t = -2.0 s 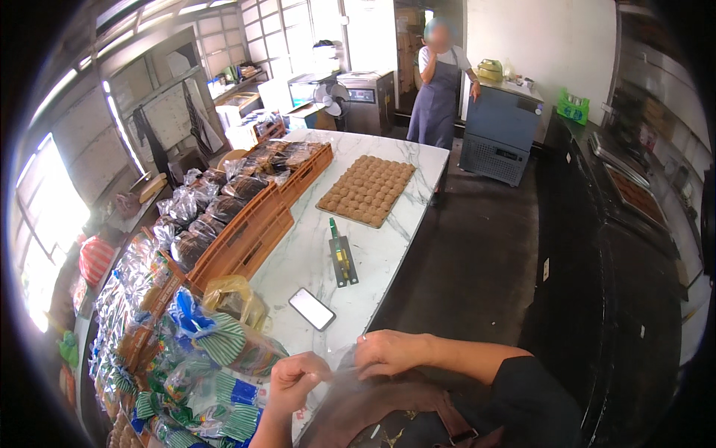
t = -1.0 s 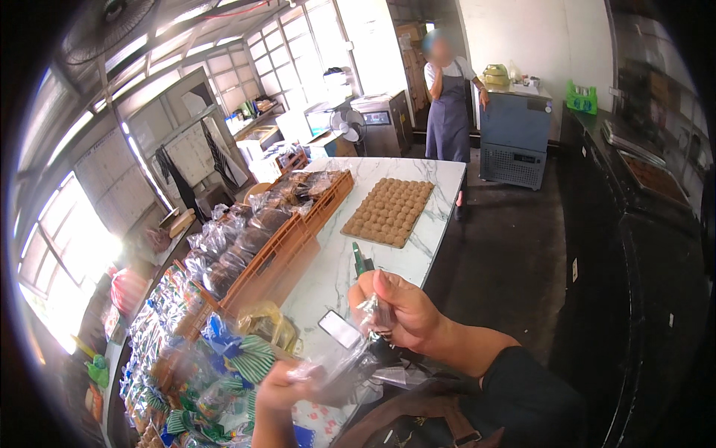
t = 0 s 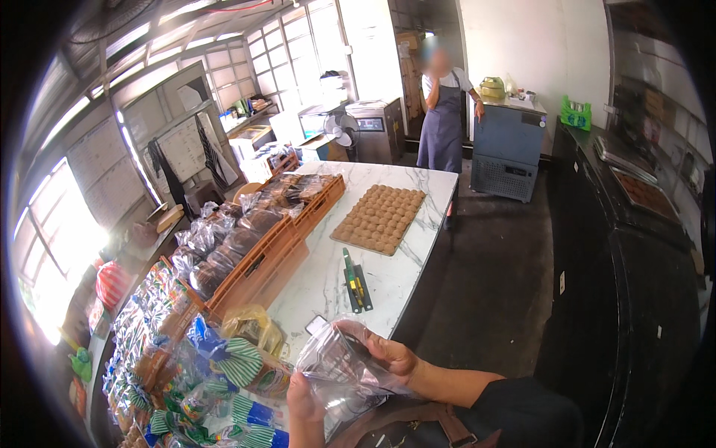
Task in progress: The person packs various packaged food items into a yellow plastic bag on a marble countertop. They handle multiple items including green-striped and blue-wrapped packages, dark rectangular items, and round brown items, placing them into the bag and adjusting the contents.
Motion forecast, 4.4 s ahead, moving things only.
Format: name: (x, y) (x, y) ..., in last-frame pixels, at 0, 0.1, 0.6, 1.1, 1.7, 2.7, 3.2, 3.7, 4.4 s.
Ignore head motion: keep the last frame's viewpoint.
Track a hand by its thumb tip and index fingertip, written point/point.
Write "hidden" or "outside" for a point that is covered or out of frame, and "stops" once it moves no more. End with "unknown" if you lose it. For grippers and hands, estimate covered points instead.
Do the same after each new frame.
black and clear plastic bread bag: (341, 372) (335, 378) (335, 395) (339, 379) (320, 343) (328, 366) (324, 367) (322, 346) (334, 346)
left hand: (293, 370)/(313, 353) (279, 363)/(299, 352) (292, 366)/(310, 367) (315, 399)/(326, 366) (296, 347)/(314, 334) (284, 346)/(303, 333) (295, 351)/(319, 335) (273, 355)/(284, 342) (279, 358)/(303, 339)
right hand: (369, 340)/(333, 328) (360, 353)/(325, 343) (341, 399)/(322, 392) (351, 345)/(335, 349) (337, 293)/(311, 298) (344, 312)/(312, 304) (355, 299)/(333, 292) (350, 343)/(326, 344) (368, 333)/(340, 308)

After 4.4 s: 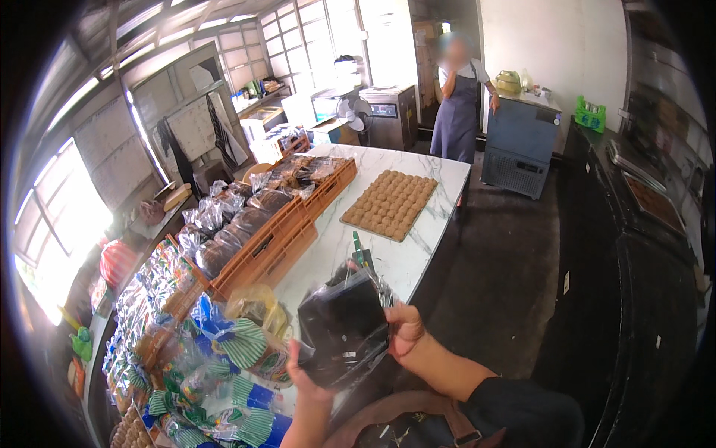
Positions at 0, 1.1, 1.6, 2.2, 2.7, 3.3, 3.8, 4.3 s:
black and clear plastic bread bag: (343, 330) (343, 326) (374, 354) (280, 415) (264, 393) (252, 378) (253, 374) (271, 371)
left hand: (286, 340)/(311, 322) (294, 337)/(309, 306) (287, 392)/(326, 366) (213, 398)/(223, 388) (213, 393)/(212, 383) (221, 358)/(220, 352) (205, 354)/(206, 346) (227, 356)/(229, 359)
right hand: (380, 318)/(351, 292) (388, 291)/(354, 301) (418, 303)/(355, 311) (291, 350)/(283, 383) (259, 344)/(261, 357) (234, 334)/(240, 330) (233, 330)/(233, 334) (256, 328)/(260, 329)

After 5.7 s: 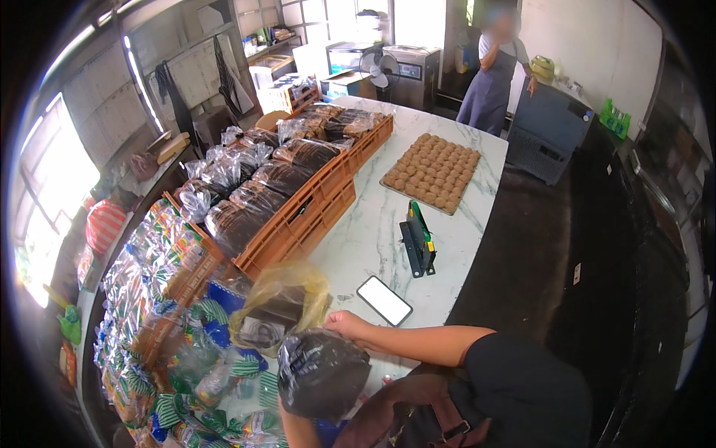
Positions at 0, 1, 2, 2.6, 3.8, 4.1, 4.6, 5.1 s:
black and clear plastic bread bag: (322, 374) (333, 388) (301, 360) (296, 339) (334, 357) (312, 358) (317, 360) (338, 344)
left hand: (296, 360)/(300, 361) (324, 381)/(323, 378) (292, 358)/(285, 352) (301, 361)/(288, 353) (347, 388)/(335, 381) (350, 391)/(337, 373) (357, 392)/(337, 372) (360, 380)/(342, 354)
right hand: (318, 326)/(323, 333) (358, 351)/(349, 361) (323, 325)/(324, 334) (323, 326)/(329, 327) (369, 361)/(353, 341) (355, 376)/(317, 334) (374, 372)/(343, 333) (349, 380)/(323, 360)

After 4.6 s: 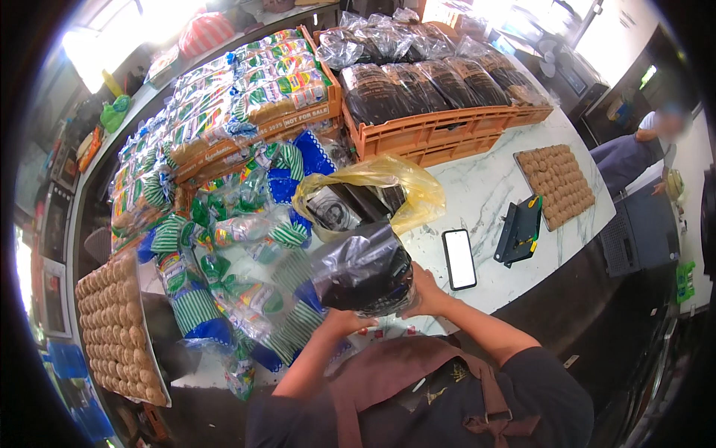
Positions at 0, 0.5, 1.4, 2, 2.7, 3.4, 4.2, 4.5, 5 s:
black and clear plastic bread bag: (362, 270) (400, 270) (369, 250) (404, 327) (417, 298) stops
green-striped and blue bread wrapper: hidden hidden (382, 294) (412, 294) (413, 249) (406, 247) (396, 251) stops
left hand: (376, 323)/(371, 293) (395, 318)/(394, 282) (383, 312)/(382, 292) (389, 298)/(386, 284) (401, 310)/(411, 290) (399, 307)/(406, 290) (402, 300)/(405, 284) (402, 300)/(407, 282) (398, 301)/(404, 278)
right hand: (403, 315)/(405, 261) (385, 311)/(377, 278) (394, 314)/(387, 296) (432, 297)/(442, 282) (419, 274)/(412, 258) (405, 272)/(402, 257) (397, 274)/(394, 260) stops

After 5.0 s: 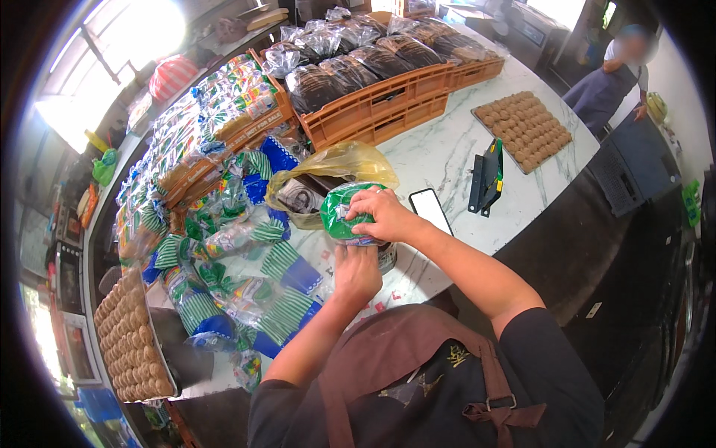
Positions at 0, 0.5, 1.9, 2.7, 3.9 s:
black and clear plastic bread bag: (384, 259) (380, 257) (355, 251) (352, 235) (403, 244)
left hand: (369, 264)/(371, 242) (369, 266)/(372, 244) (307, 216)/(310, 212) (267, 253)/(255, 252) (380, 265)/(377, 254)
right hand: (356, 233)/(351, 220) (356, 230)/(352, 217) (344, 241)/(340, 233) (442, 206)/(440, 206) (410, 318)/(390, 325)

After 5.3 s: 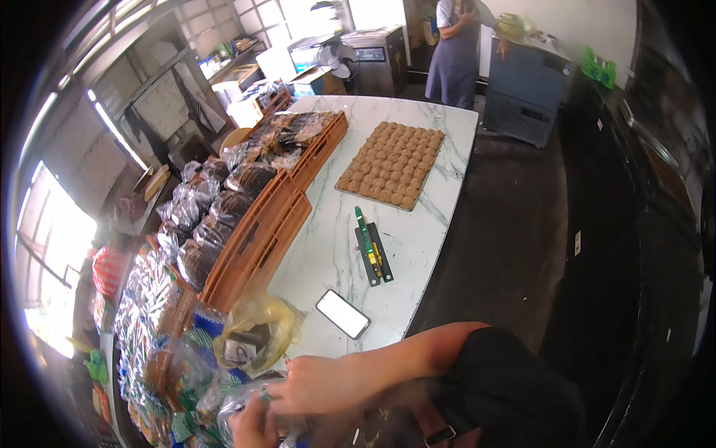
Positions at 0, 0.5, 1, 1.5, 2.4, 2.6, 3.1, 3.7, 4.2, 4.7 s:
black and clear plastic bread bag: (255, 408) (290, 432) (271, 410) (294, 425) (288, 420) (287, 418) (286, 403) (286, 388) (269, 383) (245, 380)
green-striped and blue bread wrapper: hidden (291, 402) (271, 396) (268, 396) (140, 372) (157, 383) (264, 401) (250, 384) (271, 323) (265, 324)
loaf of bread: hidden hidden hidden hidden (281, 400) (281, 400) hidden hidden (255, 386) (232, 380)
left hand: (279, 407)/(276, 403) (275, 415)/(271, 420) (275, 420)/(268, 418) (258, 422)/(253, 426) unknown
right hand: (300, 408)/(288, 401) (337, 420)/(326, 426) (330, 406)/(312, 418) (322, 405)/(310, 409) (318, 402)/(307, 405) (323, 396)/(307, 401) (336, 390)/(326, 383) (312, 414)/(300, 404) (302, 409)/(300, 400) (295, 395)/(277, 377)

